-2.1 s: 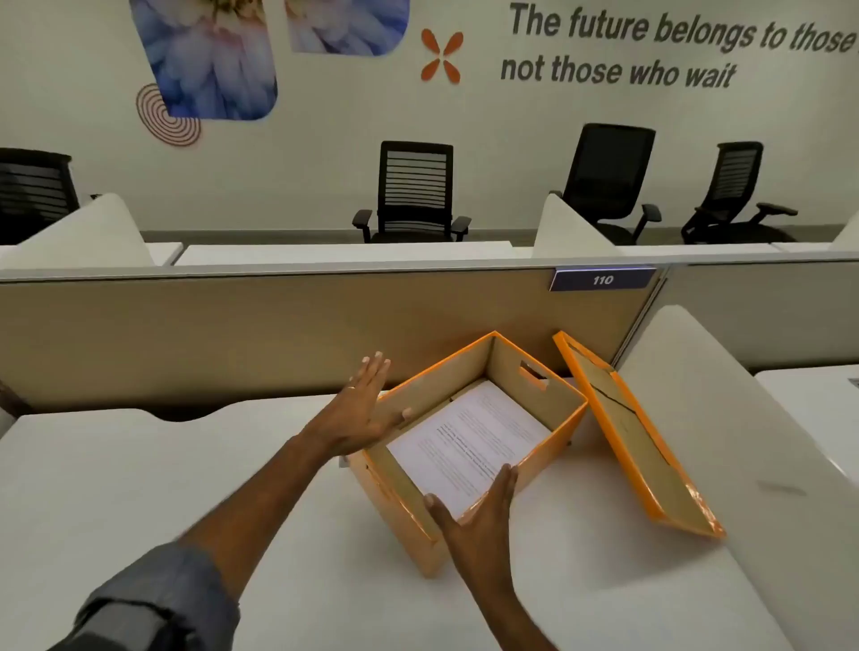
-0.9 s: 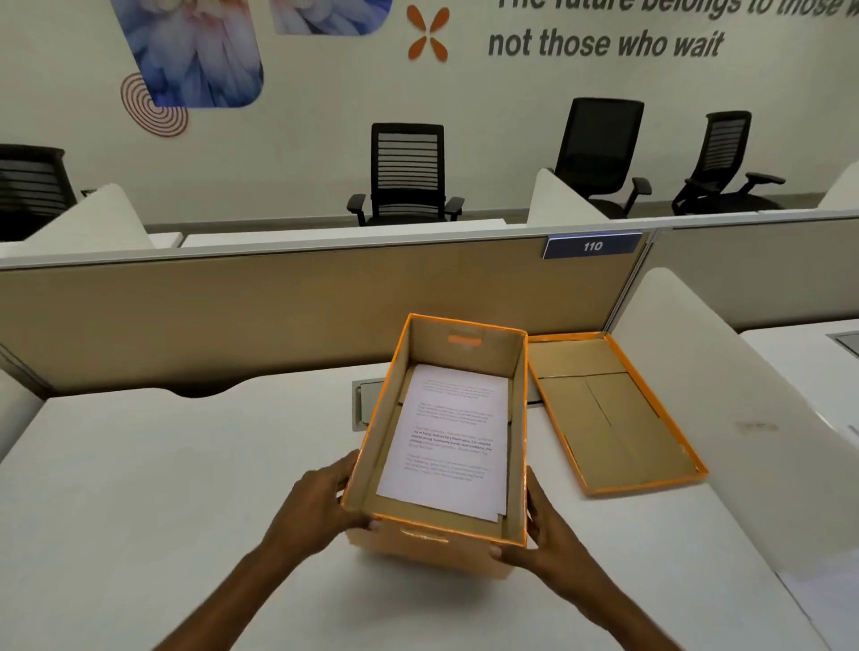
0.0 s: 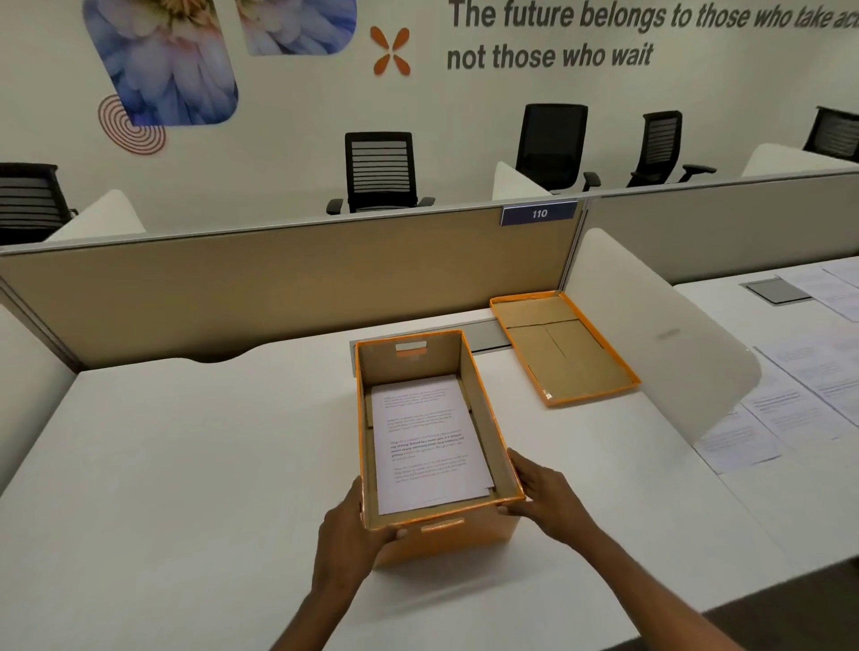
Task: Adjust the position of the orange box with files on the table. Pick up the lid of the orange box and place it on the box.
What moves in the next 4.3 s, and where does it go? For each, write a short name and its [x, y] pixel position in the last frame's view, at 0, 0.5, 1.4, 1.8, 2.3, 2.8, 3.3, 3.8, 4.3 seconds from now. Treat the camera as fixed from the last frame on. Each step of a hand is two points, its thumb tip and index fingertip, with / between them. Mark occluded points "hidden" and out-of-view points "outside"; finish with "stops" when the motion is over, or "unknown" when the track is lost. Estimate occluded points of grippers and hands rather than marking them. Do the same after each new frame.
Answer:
orange cardboard box with papers: [432, 446] [414, 440] stops
orange box lid: [561, 346] [561, 346] [561, 346] [565, 344] [582, 386] [575, 393] [574, 364] [566, 342] [506, 393]
left hand: [409, 536]/[382, 481] [465, 505]/[392, 446] [617, 412]/[583, 379] [610, 422]/[577, 396] [637, 487]/[599, 450] [599, 465]/[553, 423] [598, 440]/[563, 400] [578, 447]/[538, 386] [547, 468]/[596, 402]
right hand: [504, 517]/[499, 454] [516, 492]/[540, 422] [621, 408]/[620, 373] [613, 418]/[611, 390] [649, 482]/[643, 441] [653, 433]/[642, 418] [664, 430]/[665, 380] [677, 425]/[674, 375] [634, 477]/[615, 436]

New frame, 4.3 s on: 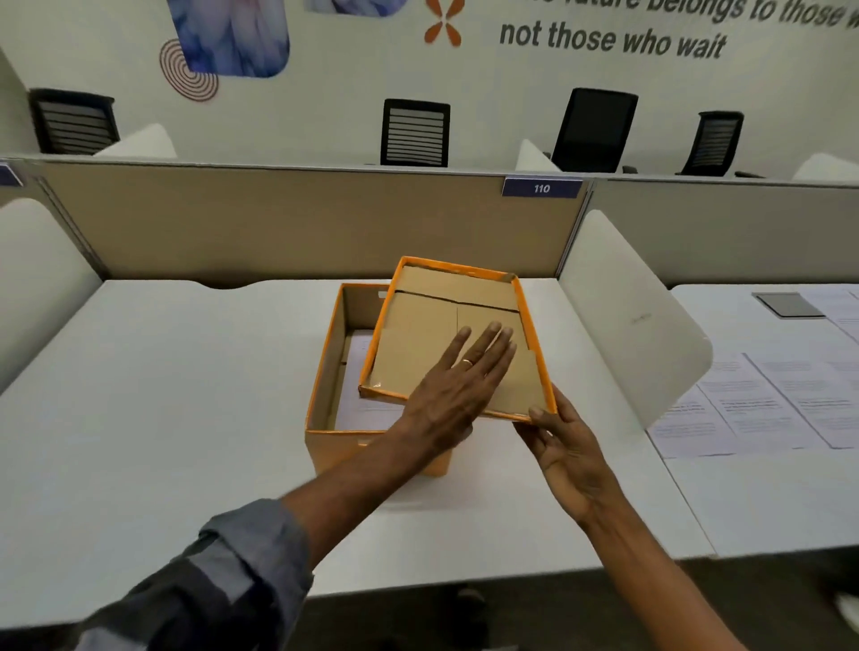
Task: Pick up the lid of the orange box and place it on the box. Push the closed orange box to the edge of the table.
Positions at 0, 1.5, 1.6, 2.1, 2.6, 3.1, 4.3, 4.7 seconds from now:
orange box lid: [456, 338] [390, 340] [388, 344] [392, 346] [388, 352] [382, 368] [384, 344] [385, 349]
left hand: [463, 396]/[510, 338] [343, 394]/[311, 384] [345, 394]/[312, 386] [344, 395]/[321, 385] [336, 393]/[303, 393] [362, 289]/[342, 279] [375, 338]/[371, 320] [384, 393]/[369, 362]
right hand: [531, 409]/[532, 379] [423, 402]/[450, 365] [426, 400]/[448, 364] [434, 401]/[454, 369] [446, 386]/[457, 367] [401, 285]/[410, 276] [391, 331]/[401, 312] [398, 385]/[409, 352]

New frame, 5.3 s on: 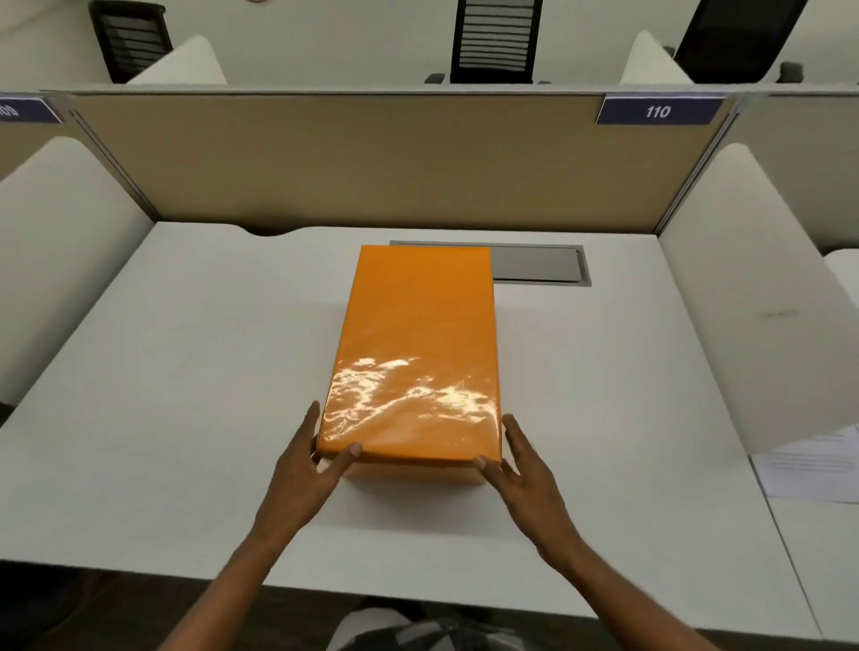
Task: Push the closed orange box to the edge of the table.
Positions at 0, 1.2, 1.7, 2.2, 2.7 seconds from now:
orange cardboard box with papers: [411, 472] [395, 473] [403, 473] [364, 449] [200, 371]
orange box lid: [417, 346] [402, 347] [408, 348] [364, 319] [204, 251]
left hand: [355, 442]/[331, 397] [347, 436]/[337, 406] [348, 445]/[338, 412] [294, 418]/[278, 383] [123, 338]/[120, 312]
right hand: [477, 456]/[498, 413] [459, 450]/[476, 426] [473, 447]/[481, 440] [430, 414]/[439, 389] [258, 341]/[276, 318]

